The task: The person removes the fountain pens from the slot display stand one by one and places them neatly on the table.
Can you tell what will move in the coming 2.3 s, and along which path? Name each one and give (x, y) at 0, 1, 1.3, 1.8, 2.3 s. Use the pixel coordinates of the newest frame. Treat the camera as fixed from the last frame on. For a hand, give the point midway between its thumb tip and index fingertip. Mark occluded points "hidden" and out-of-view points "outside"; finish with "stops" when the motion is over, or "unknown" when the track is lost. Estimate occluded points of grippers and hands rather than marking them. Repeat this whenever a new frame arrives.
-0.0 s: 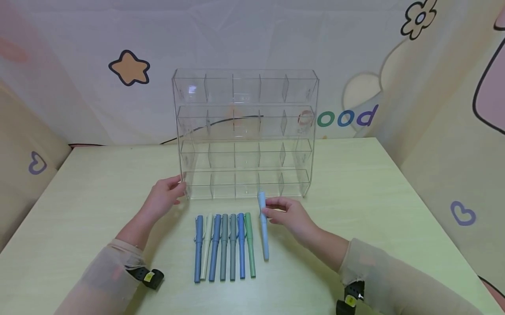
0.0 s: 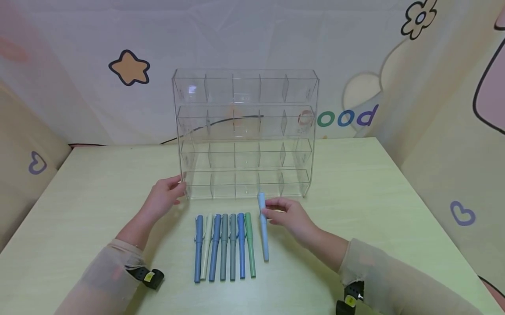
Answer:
light blue fountain pen: (264, 227) (264, 238) (263, 239) (260, 240) (258, 244)
right hand: (264, 204) (261, 211) (259, 210) (258, 212) (256, 214)

